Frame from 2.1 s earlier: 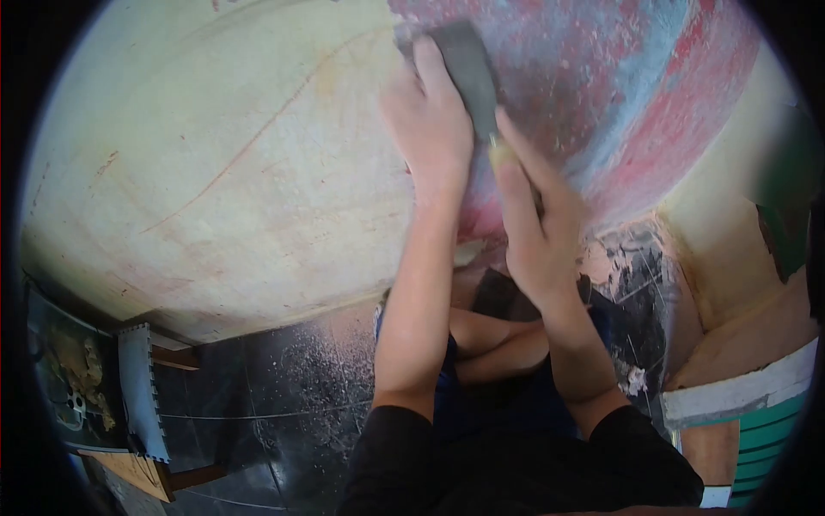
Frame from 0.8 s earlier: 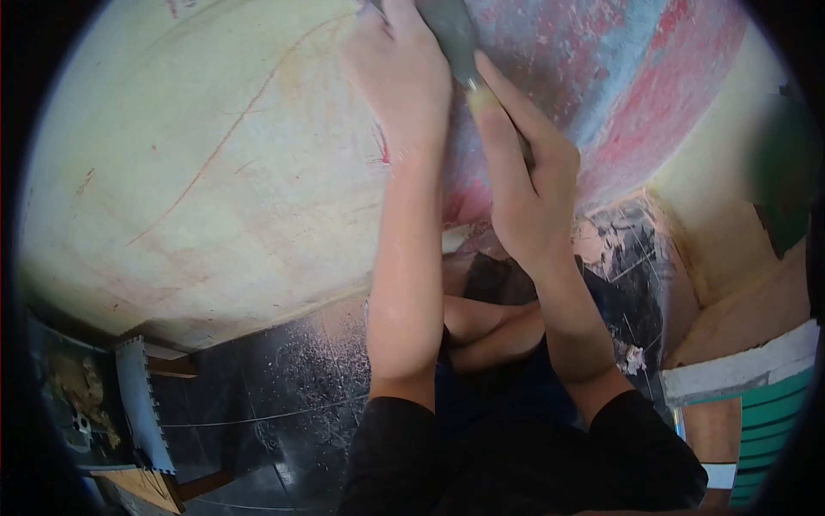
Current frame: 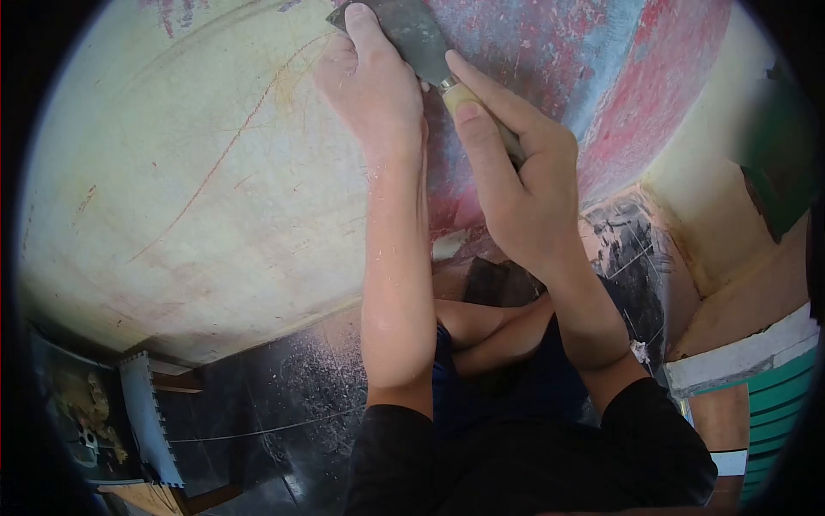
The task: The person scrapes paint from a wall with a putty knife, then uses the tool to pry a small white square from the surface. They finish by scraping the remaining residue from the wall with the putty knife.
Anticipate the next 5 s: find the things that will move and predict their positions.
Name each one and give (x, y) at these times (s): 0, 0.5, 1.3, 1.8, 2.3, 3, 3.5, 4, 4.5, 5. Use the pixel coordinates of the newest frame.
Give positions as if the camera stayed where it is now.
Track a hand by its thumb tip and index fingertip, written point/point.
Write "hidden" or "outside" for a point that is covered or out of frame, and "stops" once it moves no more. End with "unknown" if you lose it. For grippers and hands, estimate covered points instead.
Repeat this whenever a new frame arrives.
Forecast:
putty knife with a metal blade and pale handle: (436, 71) (428, 66) (447, 75) (534, 259) (507, 254) (547, 110) (508, 137) (495, 135) (484, 140) (485, 132)
left hand: (354, 14)/(405, 49) outside/(393, 26) (358, 13)/(411, 49) (306, 333)/(293, 328) (321, 426)/(308, 421) (291, 382)/(277, 374) (433, 186)/(416, 199) (381, 202)/(290, 204) (383, 211)/(289, 208) (386, 210)/(288, 209)
right hand: (467, 109)/(454, 66) (457, 104)/(447, 61) (483, 123)/(476, 73) (549, 278)/(544, 267) (531, 263)/(539, 253) (555, 27)/(550, 36) (549, 79)/(545, 136) (573, 102)/(559, 159) (553, 97)/(539, 159) (556, 90)/(547, 150)

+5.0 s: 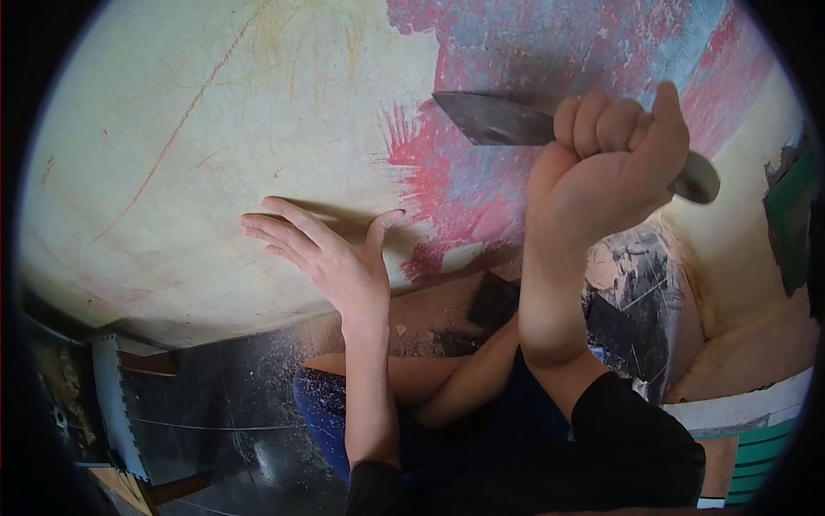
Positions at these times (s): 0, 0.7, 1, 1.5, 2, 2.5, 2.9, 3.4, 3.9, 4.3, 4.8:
putty knife with a metal blade and pale handle: (561, 130) (570, 130) (566, 115) (540, 143) (505, 185) (481, 186) (483, 271) (514, 290) (478, 330) (463, 307) (450, 300)
left hand: (396, 213)/(267, 201) (388, 215)/(263, 202) (397, 214)/(265, 200) (398, 214)/(264, 201) (394, 213)/(263, 201) (381, 220)/(268, 199) (397, 262)/(384, 286) (471, 310)/(458, 312) (453, 291)/(450, 290) (448, 274)/(447, 278) (444, 258)/(447, 267)
right hand: (675, 96)/(640, 176) (671, 79)/(650, 172) (684, 85)/(655, 164) (634, 76)/(621, 164) (559, 135)/(563, 203) (493, 140)/(499, 178) (493, 253)/(483, 274) (565, 261)/(541, 272) (479, 342)/(483, 350) (467, 314)/(460, 326) (456, 307)/(440, 326)

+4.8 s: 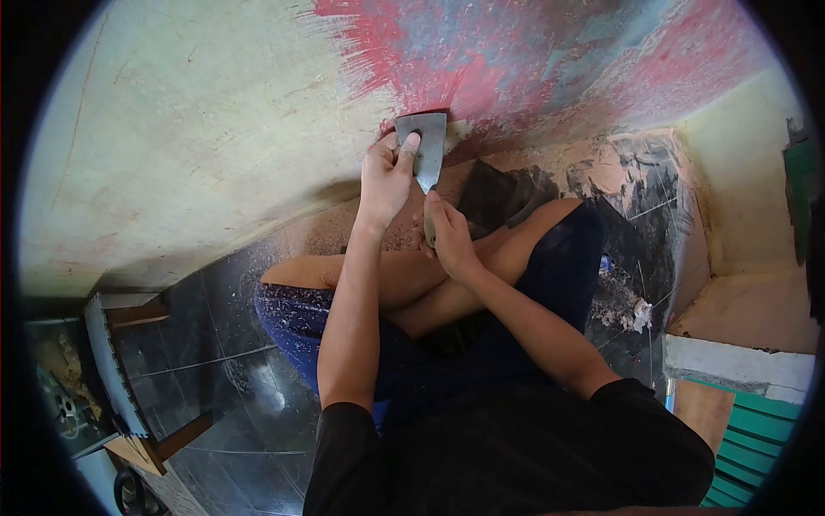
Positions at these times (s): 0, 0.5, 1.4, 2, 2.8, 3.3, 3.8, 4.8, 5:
putty knife with a metal blade and pale handle: (427, 184) (428, 185) (425, 179) (432, 185) (433, 188) (432, 185) (431, 183) (442, 177) (440, 179)
left hand: (416, 134)/(422, 146) (409, 136)/(417, 146) (408, 126)/(408, 144) (402, 132)/(408, 155) (406, 132)/(409, 160) (407, 129)/(409, 158) (410, 125)/(411, 153) stops
right hand: (434, 194)/(418, 217) (432, 196)/(425, 220) (428, 192)/(420, 217) (434, 200)/(422, 214) (435, 199)/(420, 212) (433, 199)/(418, 212) (432, 196)/(420, 216) (442, 192)/(428, 204) (440, 192)/(428, 206)

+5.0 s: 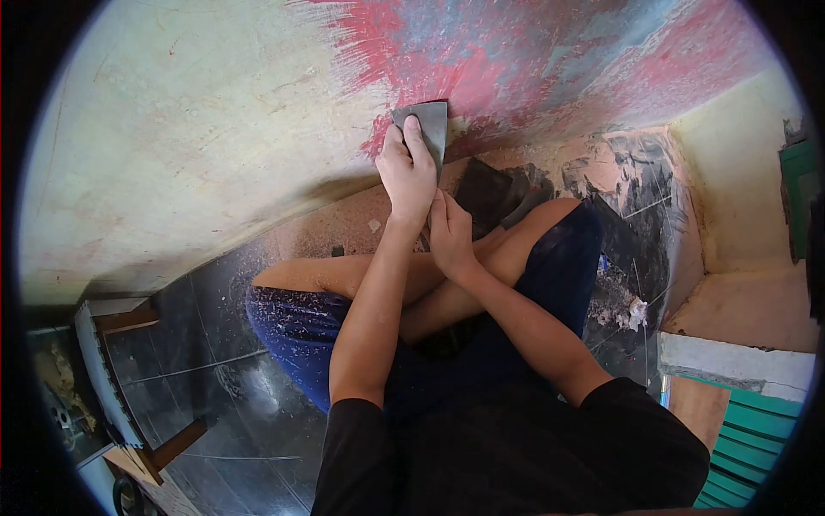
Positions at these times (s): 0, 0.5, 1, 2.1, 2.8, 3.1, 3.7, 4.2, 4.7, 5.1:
putty knife with a metal blade and pale handle: (437, 178) (435, 177) (437, 178) (437, 177) (436, 181) (434, 181) (433, 168) (430, 182) (429, 181) (430, 156)
left hand: (411, 119)/(412, 149) (412, 115)/(412, 145) (411, 117)/(412, 149) (409, 115)/(413, 146) (405, 122)/(413, 144) (405, 120)/(412, 143) (403, 104)/(409, 135) (397, 125)/(408, 150) (400, 121)/(409, 143) (398, 95)/(406, 119)
right hand: (436, 192)/(424, 206) (433, 189)/(425, 204) (436, 191)/(425, 207) (436, 190)/(426, 204) (433, 194)/(428, 209) (433, 193)/(426, 204) (429, 183)/(427, 194) (429, 196)/(422, 205) (426, 193)/(422, 206) (425, 174)/(423, 182)

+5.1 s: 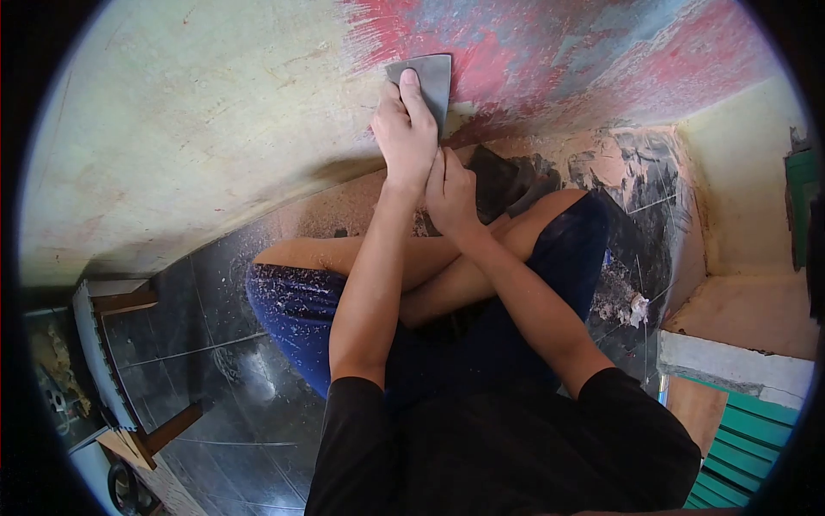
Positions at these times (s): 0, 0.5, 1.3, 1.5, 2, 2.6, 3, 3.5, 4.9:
putty knife with a metal blade and pale handle: (438, 137) (439, 163) (437, 163) (435, 165) (435, 160) (434, 153) (434, 167) (438, 164) (430, 164)
left hand: (409, 74)/(416, 99) (411, 99)/(415, 132) (407, 101)/(414, 131) (407, 102)/(412, 132) (409, 93)/(414, 123) (401, 89)/(413, 109) (405, 110)/(413, 127) (410, 105)/(415, 134) (405, 103)/(411, 115)
right hand: (433, 154)/(430, 164) (435, 176)/(428, 185) (432, 178)/(427, 188) (432, 177)/(427, 188) (431, 174)/(427, 186) (431, 168)/(427, 175) (431, 181)/(427, 188) (435, 180)/(429, 187) (425, 178)/(422, 189)

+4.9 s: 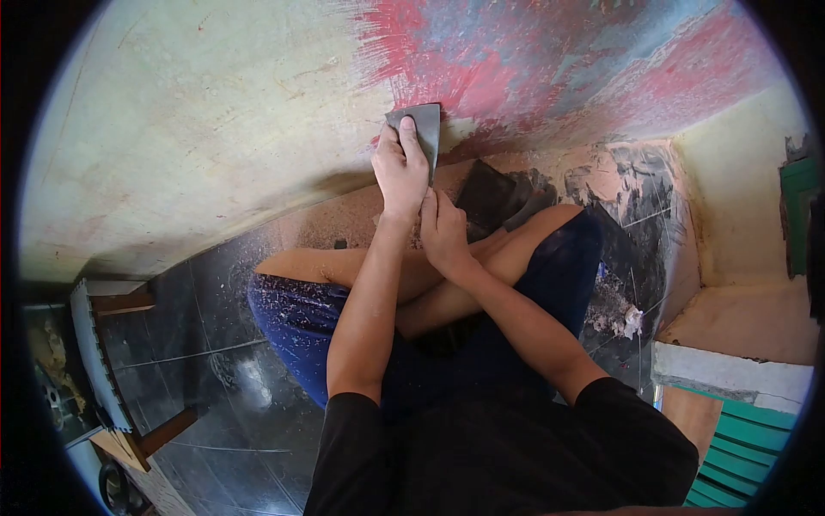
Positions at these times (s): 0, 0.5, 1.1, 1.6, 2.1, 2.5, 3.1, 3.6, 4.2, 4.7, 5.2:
putty knife with a metal blade and pale handle: (431, 179) (431, 178) (438, 130) (445, 185) (464, 170) (472, 159) (486, 136) (485, 139) (507, 137) (504, 140) (520, 140)
left hand: (408, 119)/(414, 131) (407, 112)/(410, 138) (411, 59)/(413, 91) (416, 121)/(428, 140) (432, 137)/(438, 155) (466, 147)/(479, 159) (480, 131)/(494, 133) (483, 136)/(491, 140) (501, 132)/(506, 141) (501, 133)/(504, 142) (511, 131)/(513, 142)
right hand: (426, 193)/(422, 203) (423, 191)/(419, 201) (432, 147)/(423, 155) (443, 196)/(438, 187) (487, 177)/(484, 164) (484, 166)/(478, 161) (492, 145)/(501, 152) (497, 146)/(497, 150) (521, 144)/(516, 140) (518, 141)/(514, 141) (536, 151)/(527, 143)

